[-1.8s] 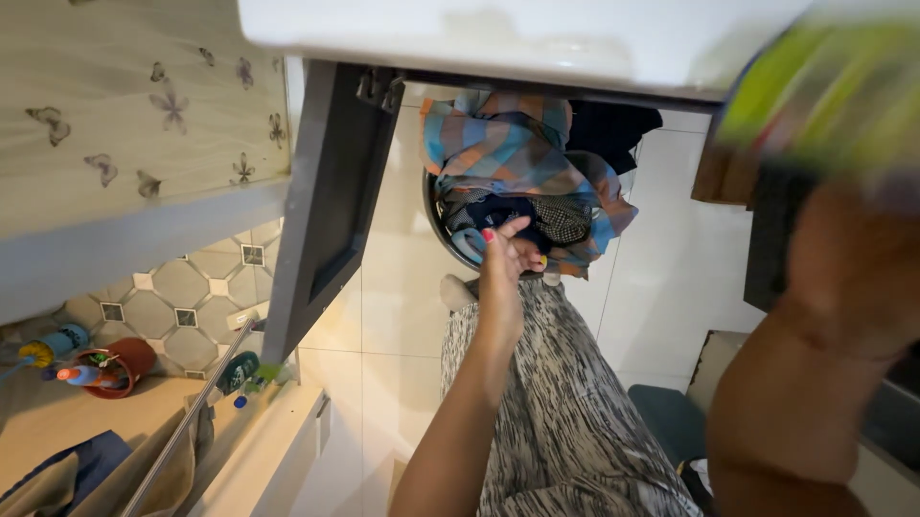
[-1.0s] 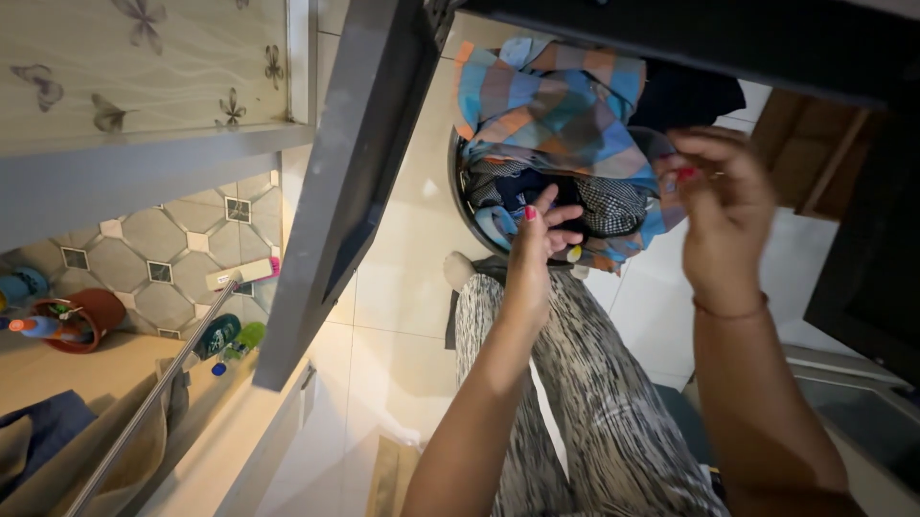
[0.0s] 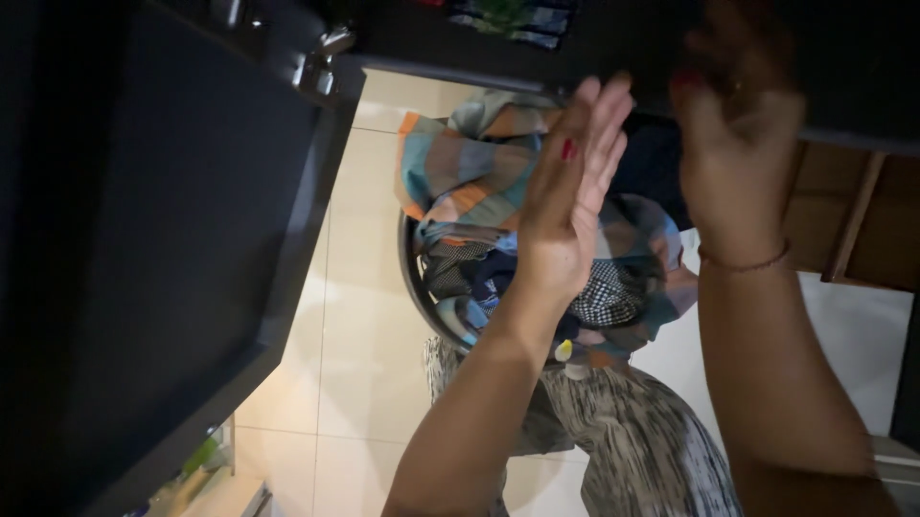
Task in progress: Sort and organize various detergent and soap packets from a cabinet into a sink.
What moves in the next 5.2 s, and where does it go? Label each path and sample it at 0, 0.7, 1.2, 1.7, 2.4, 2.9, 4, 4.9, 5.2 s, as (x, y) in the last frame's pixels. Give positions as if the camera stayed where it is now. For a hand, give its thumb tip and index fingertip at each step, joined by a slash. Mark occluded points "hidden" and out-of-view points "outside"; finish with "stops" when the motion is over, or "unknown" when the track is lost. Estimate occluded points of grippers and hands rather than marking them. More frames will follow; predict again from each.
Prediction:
blue, yellow and green detergent pouch: hidden hidden (776, 321) outside outside outside outside outside hidden
left hand: (570, 146)/(590, 87) (557, 123)/(572, 67) (687, 395)/(694, 317) (877, 401)/(836, 259) (490, 182)/(482, 151) (476, 173)/(478, 144) (526, 191)/(517, 155) (535, 300)/(562, 259) (519, 280)/(556, 243)
right hand: (685, 87)/(706, 18) (722, 56)/(733, 37) (851, 479)/(824, 413) outside (581, 94)/(575, 75) (616, 22)/(603, 11) (579, 138)/(581, 125) unknown

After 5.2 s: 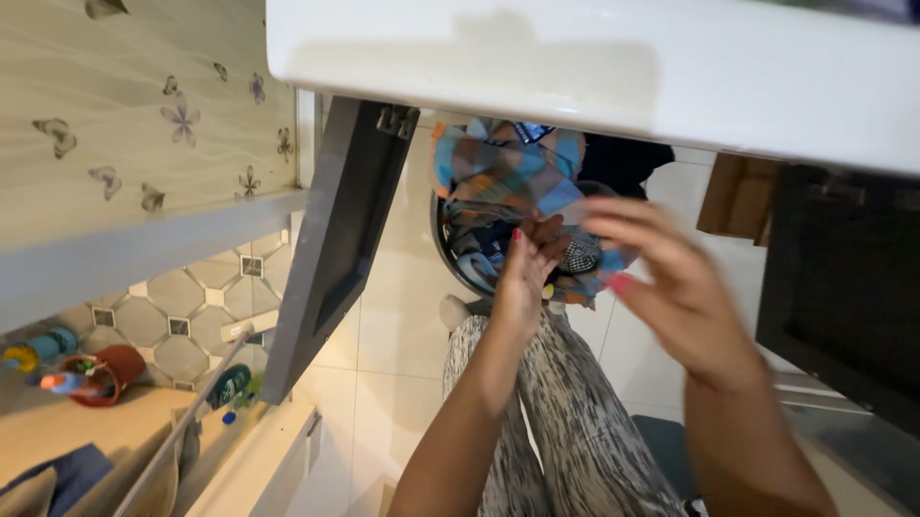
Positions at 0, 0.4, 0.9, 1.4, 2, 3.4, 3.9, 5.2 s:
blue detergent sachet: hidden hidden hidden (542, 187) (770, 133) hidden hidden hidden
left hand: (516, 233)/(543, 212) (499, 194)/(514, 169) (500, 190)/(511, 173) (508, 195)/(525, 173) (490, 221)/(521, 203) (479, 216)/(512, 197) (482, 222)/(518, 203) (485, 225)/(522, 211)
right hand: (612, 273)/(597, 222) (581, 127)/(579, 113) (546, 176)/(557, 163) (566, 197)/(558, 177) (777, 263)/(807, 182) (600, 312)/(581, 268) (728, 240)/(755, 187) (540, 303)/(559, 248)

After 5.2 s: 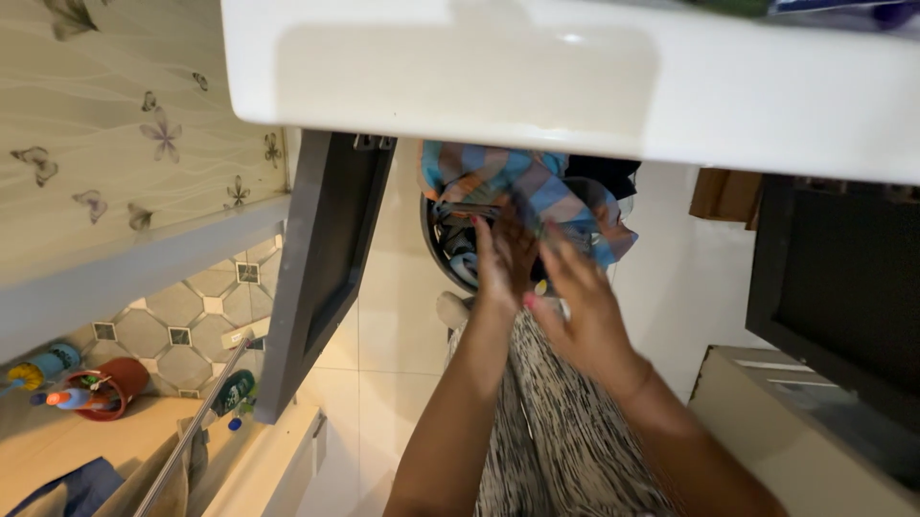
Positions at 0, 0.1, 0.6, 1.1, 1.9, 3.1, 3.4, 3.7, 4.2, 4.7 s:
blue detergent sachet: (520, 215) (525, 238) hidden hidden hidden hidden hidden hidden hidden hidden
blue detergent sachet: hidden hidden hidden hidden hidden (508, 128) (511, 141) (519, 182) hidden hidden
right hand: (529, 294)/(546, 238) (540, 327)/(556, 266) (731, 232)/(754, 174) (509, 171)/(507, 132) (528, 284)/(541, 226) (528, 133)/(537, 113) (542, 149)/(550, 128) (549, 255)/(556, 210) (748, 176)/(833, 71) (530, 156)/(530, 130)

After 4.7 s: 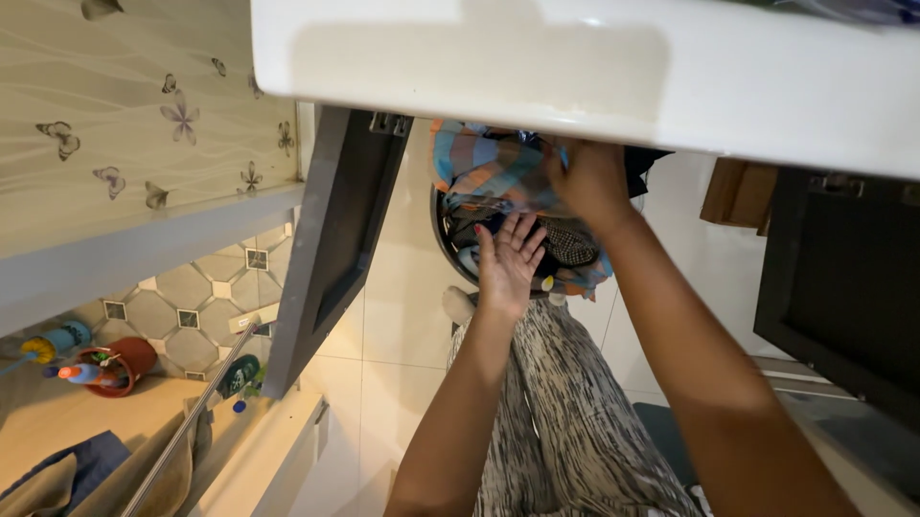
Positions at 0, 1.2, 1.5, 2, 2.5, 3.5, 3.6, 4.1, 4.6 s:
blue detergent sachet: hidden hidden (544, 126) (529, 135) (631, 182) (806, 19) (806, 19) (806, 19) hidden
right hand: (549, 152)/(549, 126) (688, 221)/(718, 153) (552, 211)/(546, 179) (553, 178)/(558, 133) (662, 288)/(678, 231) (520, 196)/(527, 140) (523, 199)/(533, 140) (568, 315)/(577, 253) (676, 228)/(697, 166)

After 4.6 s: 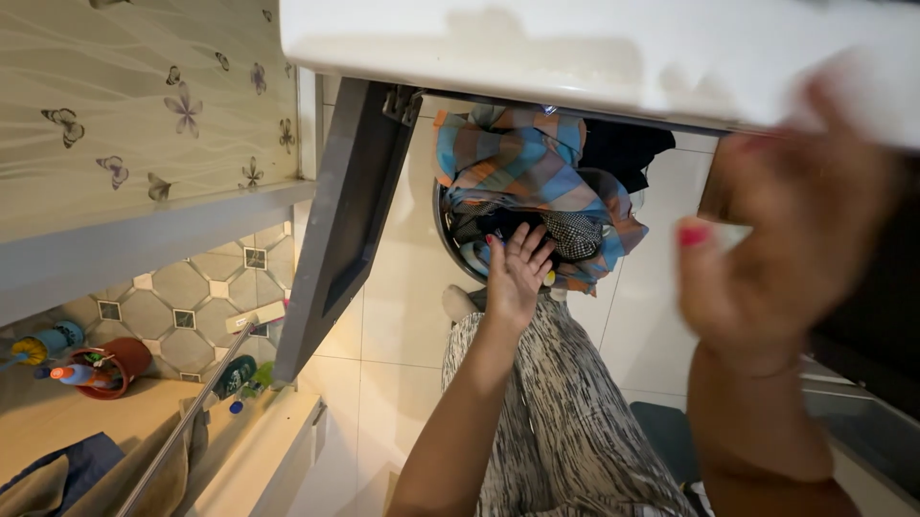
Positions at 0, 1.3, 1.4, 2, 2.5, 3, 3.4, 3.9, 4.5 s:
dark detergent sachet: hidden (610, 201) (765, 80) hidden hidden hidden hidden hidden hidden
blue detergent sachet: hidden hidden hidden hidden (560, 127) (511, 233) (918, 53) (887, 31) (851, 7)
left hand: (490, 236)/(528, 222) (486, 233)/(524, 219) (486, 235)/(525, 221) (480, 236)/(520, 222) (484, 241)/(521, 227) (483, 250)/(527, 236) (490, 255)/(529, 241) (479, 263)/(520, 248) (453, 234)/(497, 207)
right hand: (688, 214)/(712, 150) (628, 282)/(639, 243) (697, 256)/(755, 201) (525, 221)/(526, 180) (547, 162)/(548, 130) (558, 271)/(563, 230) (754, 254)/(818, 178) (512, 321)/(510, 282) (490, 256)/(485, 212)

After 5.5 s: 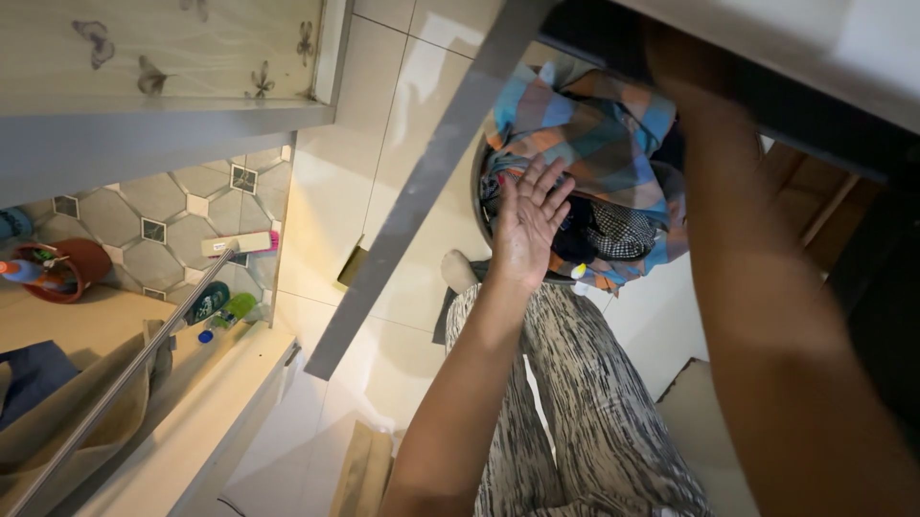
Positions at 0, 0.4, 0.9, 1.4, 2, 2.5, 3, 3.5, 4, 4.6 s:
blue and green detergent sachet: hidden (647, 69) (613, 138) outside hidden hidden hidden hidden hidden hidden
left hand: (502, 176)/(545, 155) (518, 187)/(557, 170) (525, 195)/(563, 180) (545, 202)/(581, 190) (516, 208)/(554, 192) (510, 206)/(548, 190) (517, 211)/(554, 196) (524, 220)/(559, 206) (509, 215)/(544, 199) (496, 218)/(533, 202)
right hand: (650, 57)/(654, 28) (612, 132)/(651, 87) (613, 169)/(636, 128) outside (583, 12)/outside (604, 6)/outside (740, 338)/(698, 302) outside (579, 90)/(572, 48) (585, 28)/(573, 12)

